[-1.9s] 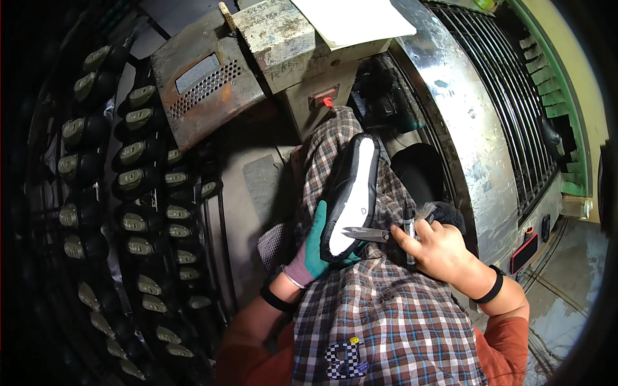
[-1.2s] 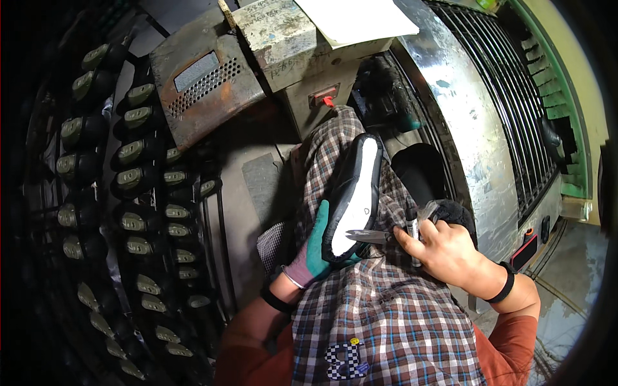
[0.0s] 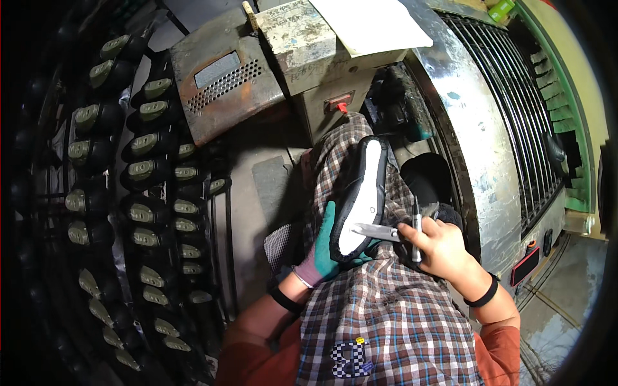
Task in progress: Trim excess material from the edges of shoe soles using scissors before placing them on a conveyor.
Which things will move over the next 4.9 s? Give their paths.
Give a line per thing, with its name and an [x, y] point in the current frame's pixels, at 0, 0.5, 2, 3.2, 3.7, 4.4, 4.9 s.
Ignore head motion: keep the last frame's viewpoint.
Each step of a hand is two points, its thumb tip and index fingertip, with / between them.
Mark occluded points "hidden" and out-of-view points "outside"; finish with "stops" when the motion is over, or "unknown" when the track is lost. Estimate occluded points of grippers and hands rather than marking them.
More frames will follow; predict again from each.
black-handled scissors held with a silver pen: [398, 234] [437, 188] [428, 186] [487, 257] [463, 261] [485, 260] [461, 234]
black shoe with white sole: [360, 199] [369, 211] [241, 241] hidden hidden hidden hidden
black shoe with white sole: [556, 154] [556, 154] [556, 154] [556, 154] [556, 154] [537, 156] [396, 192]
left hand: [329, 204]/[370, 214] [352, 216]/[372, 225] [226, 236]/[221, 240] [453, 142]/[462, 118] [535, 157]/[548, 137] [521, 159]/[509, 163] [376, 231]/[377, 221]
right hand: [420, 249]/[402, 226] [430, 190]/[432, 175] [420, 203]/[425, 181] [479, 265]/[495, 256] [453, 273]/[467, 262] [476, 268]/[493, 261] [452, 252]/[460, 227]

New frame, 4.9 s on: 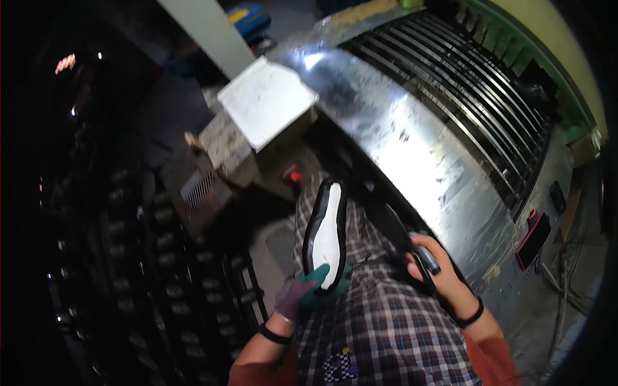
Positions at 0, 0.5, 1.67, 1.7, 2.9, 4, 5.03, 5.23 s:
black-handled scissors held with a silver pen: [413, 249] [350, 269] [361, 267] [361, 268] [357, 268] [346, 260] [326, 247] [361, 233]
black shoe with white sole: [325, 236] [327, 249] [326, 249] [325, 249] [316, 249] [317, 250] [262, 268] [264, 274]
left hand: [323, 270]/[335, 261] [319, 290]/[331, 278] [320, 292]/[336, 280] [319, 292]/[336, 279] [313, 290]/[333, 275] [320, 294]/[336, 279] [271, 280]/[265, 268] [259, 276]/[265, 273]
right hand: [407, 269]/[411, 243] [352, 283]/[344, 268] [377, 279]/[361, 259] [381, 279]/[361, 260] [375, 279]/[356, 263] [366, 269]/[347, 252] [325, 266]/[320, 243] [357, 249]/[356, 228]

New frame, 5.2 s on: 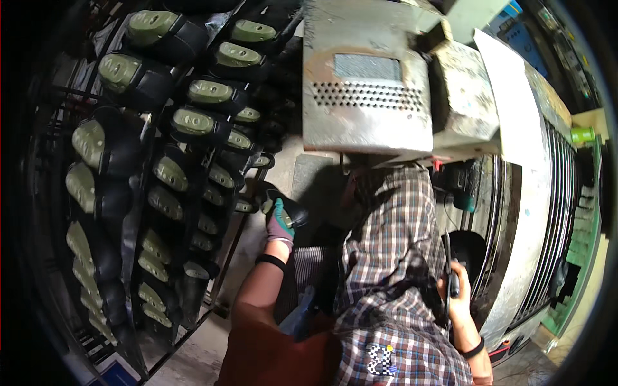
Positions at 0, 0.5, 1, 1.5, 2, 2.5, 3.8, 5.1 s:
black-handled scissors held with a silver pen: [449, 275] [462, 269] [468, 289] [478, 333] [460, 328] [474, 337] [441, 310] [437, 307]
black shoe with white sole: [282, 205] [249, 186] hidden hidden hidden hidden [247, 186] [247, 186]
black shoe with white sole: [560, 277] [560, 277] [560, 277] [560, 277] [560, 277] [553, 283] [428, 271] [431, 271]
left hand: [275, 202]/[279, 199] [246, 193]/[243, 192] [304, 198]/[302, 189] [526, 254]/[539, 235] [543, 267]/[560, 254] [546, 282]/[539, 271] [388, 307]/[391, 288] [392, 314]/[395, 293]
right hand: [434, 284]/[446, 265] [450, 275]/[460, 258] [457, 298]/[474, 284] [471, 336]/[483, 333] [451, 336]/[464, 329] [466, 341]/[481, 337] [440, 325]/[434, 302] [434, 321]/[441, 302]

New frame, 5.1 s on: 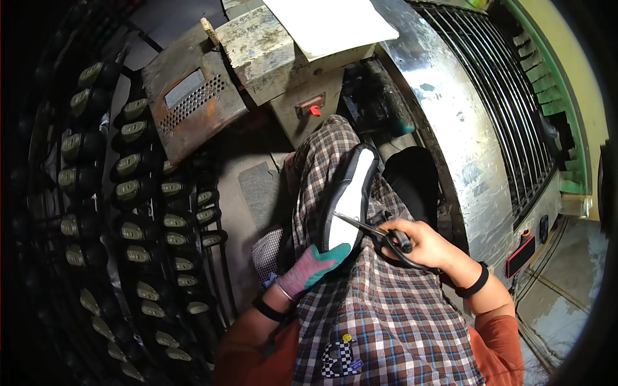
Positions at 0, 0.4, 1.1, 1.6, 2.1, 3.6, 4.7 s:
black-handled scissors held with a silver pen: [382, 234] [387, 243] [444, 169] [307, 239] [345, 190] [481, 259] [469, 263]
black shoe with white sole: [350, 201] [346, 201] [371, 204] [281, 247] [227, 285] hidden hidden
black shoe with white sole: [550, 133] [550, 133] [550, 133] [550, 133] [550, 133] [550, 133] [527, 143]
left hand: [338, 261]/[342, 241] [332, 264]/[340, 241] [332, 261]/[335, 219] [279, 252]/[290, 233] [235, 263]/[236, 261] [423, 143]/[431, 110] [525, 156]/[514, 142]
right hand: [391, 251]/[384, 227] [416, 257]/[393, 236] [436, 184]/[423, 179] [313, 260]/[302, 231] [350, 204]/[350, 183] [473, 267]/[490, 257] [466, 267]/[476, 259]

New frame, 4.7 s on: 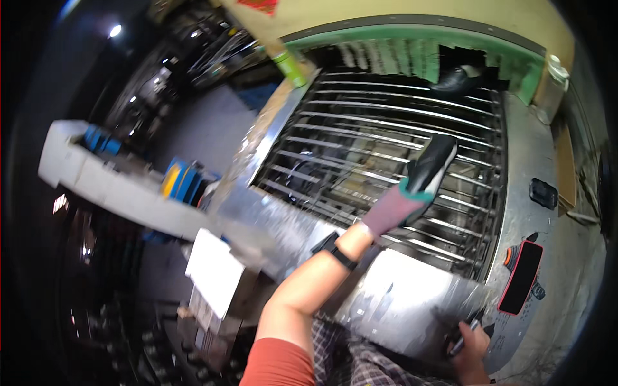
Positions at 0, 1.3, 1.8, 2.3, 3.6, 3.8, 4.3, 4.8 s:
black-handled scissors held with a silver pen: [456, 333] outside outside [331, 382] outside [336, 380] [337, 335] [309, 381]
black shoe with white sole: [427, 176] [280, 382] [280, 383] [278, 384] [282, 382] [282, 382] outside outside
left hand: [430, 200]/[418, 188] outside/[326, 382] outside/[328, 382] outside/[325, 383] outside/[329, 380] outside/[328, 380] outside/[298, 378] outside/[299, 379]
right hand: [455, 337]/[463, 325] outside outside outside/[326, 377] outside/[323, 385] [355, 382]/[329, 377] [332, 347]/[335, 336] outside/[304, 377]

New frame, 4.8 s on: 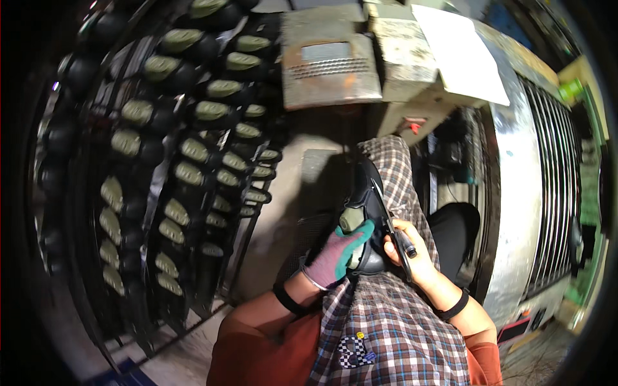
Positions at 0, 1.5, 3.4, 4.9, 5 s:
black-handled scissors held with a silver pen: [396, 236] [424, 224] [448, 332] [423, 249] [423, 249]
black shoe with white sole: [365, 220] [252, 261] hidden [252, 245] [252, 245]
black shoe with white sole: [576, 241] hidden [586, 255] [393, 221] [397, 221]
left hand: [362, 231]/[370, 219] [247, 254]/[244, 247] [555, 248]/[567, 225] [352, 216]/[385, 228] [356, 218]/[387, 228]
right hand: [384, 248]/[389, 225] [414, 238]/[427, 218] [446, 319]/[452, 316] [425, 266]/[412, 245] [425, 265]/[411, 246]

